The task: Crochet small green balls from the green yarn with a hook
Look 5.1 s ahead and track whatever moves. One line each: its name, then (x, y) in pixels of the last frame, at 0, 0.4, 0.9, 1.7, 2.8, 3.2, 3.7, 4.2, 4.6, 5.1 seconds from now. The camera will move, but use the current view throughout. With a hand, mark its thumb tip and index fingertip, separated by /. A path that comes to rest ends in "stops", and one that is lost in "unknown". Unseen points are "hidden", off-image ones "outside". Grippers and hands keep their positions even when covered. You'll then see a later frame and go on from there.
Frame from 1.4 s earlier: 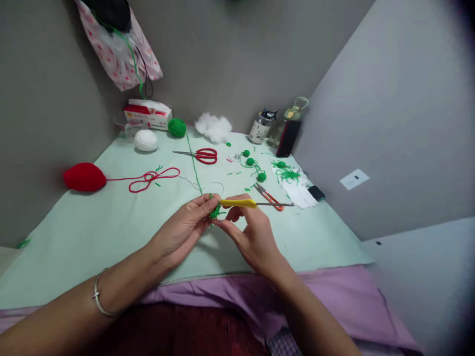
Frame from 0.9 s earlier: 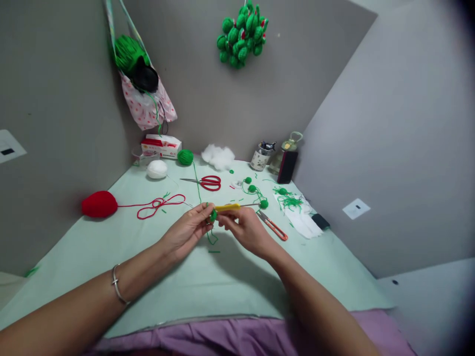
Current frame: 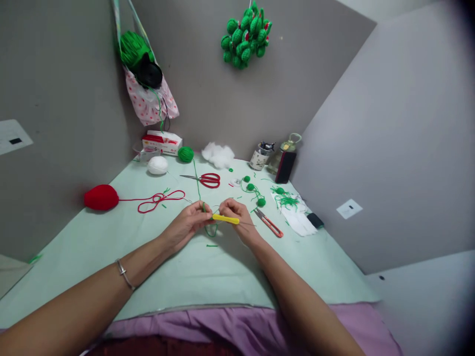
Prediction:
yellow-handled crochet hook: (226, 220) (223, 245) stops
left hand: (214, 215)/(209, 213) (213, 212)/(209, 212) (215, 225)/(207, 218) (216, 222)/(212, 217) (214, 215)/(214, 220) stops
right hand: (221, 209)/(221, 215) (217, 211)/(219, 215) (213, 210)/(215, 220) (219, 210)/(223, 217) (213, 213)/(214, 217) (211, 219)/(206, 221) (214, 216)/(211, 219) (210, 216)/(214, 219) unknown

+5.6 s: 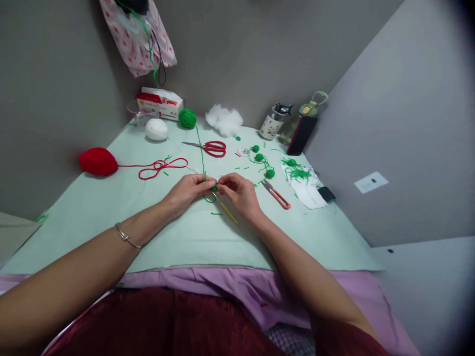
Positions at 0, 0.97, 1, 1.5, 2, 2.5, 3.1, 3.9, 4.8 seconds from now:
orange thread snips: (277, 195) (277, 195) (277, 195) (277, 195) (277, 195) (277, 195) (277, 195) (268, 195) (239, 178)
left hand: (219, 181)/(217, 187) (219, 181)/(216, 185) (219, 181)/(215, 185) (217, 183)/(211, 185) (216, 186)/(213, 180) (219, 184)/(214, 180) (214, 183)/(209, 177) (214, 182)/(208, 177) (217, 185)/(212, 179)
right hand: (218, 187)/(219, 186) (216, 185)/(219, 186) (215, 186)/(219, 186) (219, 184)/(219, 187) (219, 185)/(221, 182) (218, 186)/(220, 184) (241, 184)/(241, 182) (266, 188)/(262, 190) (233, 181)/(232, 177)

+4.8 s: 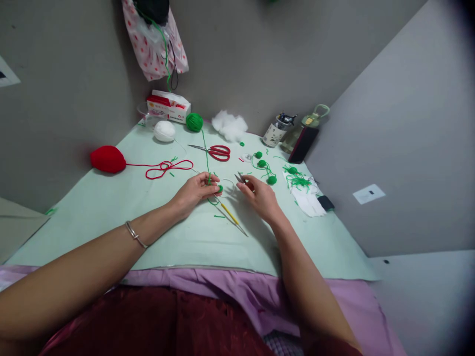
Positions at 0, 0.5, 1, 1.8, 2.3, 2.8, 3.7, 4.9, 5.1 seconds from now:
yellow-handled crochet hook: (229, 215) (226, 218) (263, 193) (274, 231) (285, 230) (277, 250) (261, 240) (255, 236) (251, 236)
small green crochet piece: (219, 189) (218, 191) (229, 196) (245, 229) (254, 225) (245, 236) (235, 223) (231, 222) (229, 222)
orange thread snips: (246, 183) (250, 192) stops
left hand: (223, 188)/(218, 182) (223, 189)/(218, 185) (231, 196)/(228, 194) (219, 218)/(217, 207) (204, 194)/(214, 172) (199, 166)/(209, 217) (237, 224)/(237, 204) (234, 224)/(232, 206) (231, 225)/(231, 208)
right hand: (238, 185)/(237, 181) (223, 211)/(214, 216) (246, 193)/(234, 193) (247, 228)/(251, 224) (259, 221)/(261, 219) (248, 232)/(248, 230) (237, 225)/(239, 223) (235, 224)/(238, 221) (233, 224)/(236, 223)

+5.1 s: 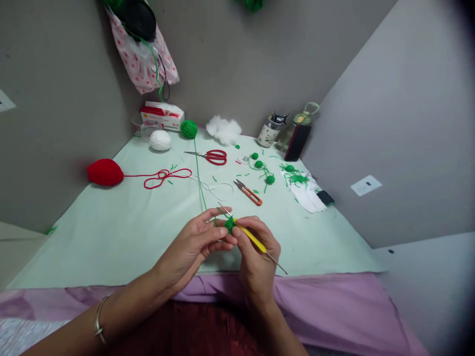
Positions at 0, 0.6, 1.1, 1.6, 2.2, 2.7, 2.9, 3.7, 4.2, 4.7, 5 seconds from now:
yellow-handled crochet hook: (252, 237) (255, 235) (252, 239) (258, 232) (259, 232) (264, 233) (265, 233) (274, 228) (269, 234) (280, 240) (260, 275)
left hand: (232, 228)/(231, 211) (234, 228)/(235, 212) (233, 225)/(232, 210) (237, 225)/(239, 208) (235, 226)/(234, 208) (230, 224)/(223, 196) (232, 229)/(225, 196) (231, 229)/(229, 205) stops
right hand: (234, 227)/(237, 225) (236, 228)/(240, 225) (235, 228)/(238, 224) (242, 227)/(244, 223) (250, 224)/(237, 221) (243, 226)/(237, 222) (242, 228)/(236, 225) (252, 226)/(244, 227) (246, 228)/(239, 225) (255, 234)/(244, 234) (237, 247)/(227, 238)

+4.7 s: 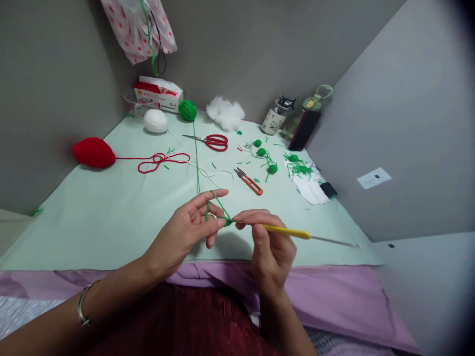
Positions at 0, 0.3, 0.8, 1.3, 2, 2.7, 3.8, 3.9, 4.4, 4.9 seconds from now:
yellow-handled crochet hook: (284, 231) (259, 267) (273, 233) (270, 227) (286, 236) (272, 230) (289, 238) (289, 235) (241, 270) (256, 257)
right hand: (256, 224)/(244, 224) (235, 236)/(225, 227) (245, 221)/(236, 217) (248, 216)/(240, 214) (258, 226)/(247, 223) (247, 219)/(238, 216) (259, 227)/(247, 224) (259, 227)/(247, 225) (233, 235)/(222, 225) (238, 227)/(230, 221)

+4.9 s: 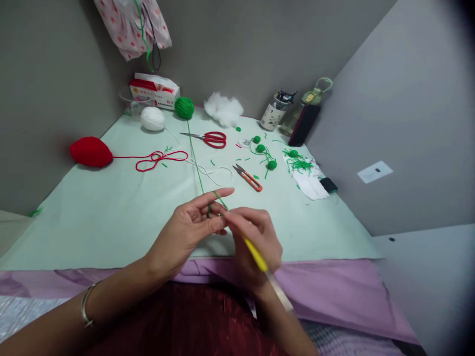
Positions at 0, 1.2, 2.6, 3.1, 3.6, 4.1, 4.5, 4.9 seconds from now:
yellow-handled crochet hook: (254, 253) (279, 249) (238, 258) (278, 219) (260, 261) (274, 227) (284, 222) (277, 210)
right hand: (236, 224)/(228, 217) (246, 233)/(233, 227) (233, 224)/(227, 214) (251, 212)/(241, 211) (233, 231)/(222, 223) (241, 219)/(233, 213) (253, 214)/(243, 212) (258, 209)/(245, 210)

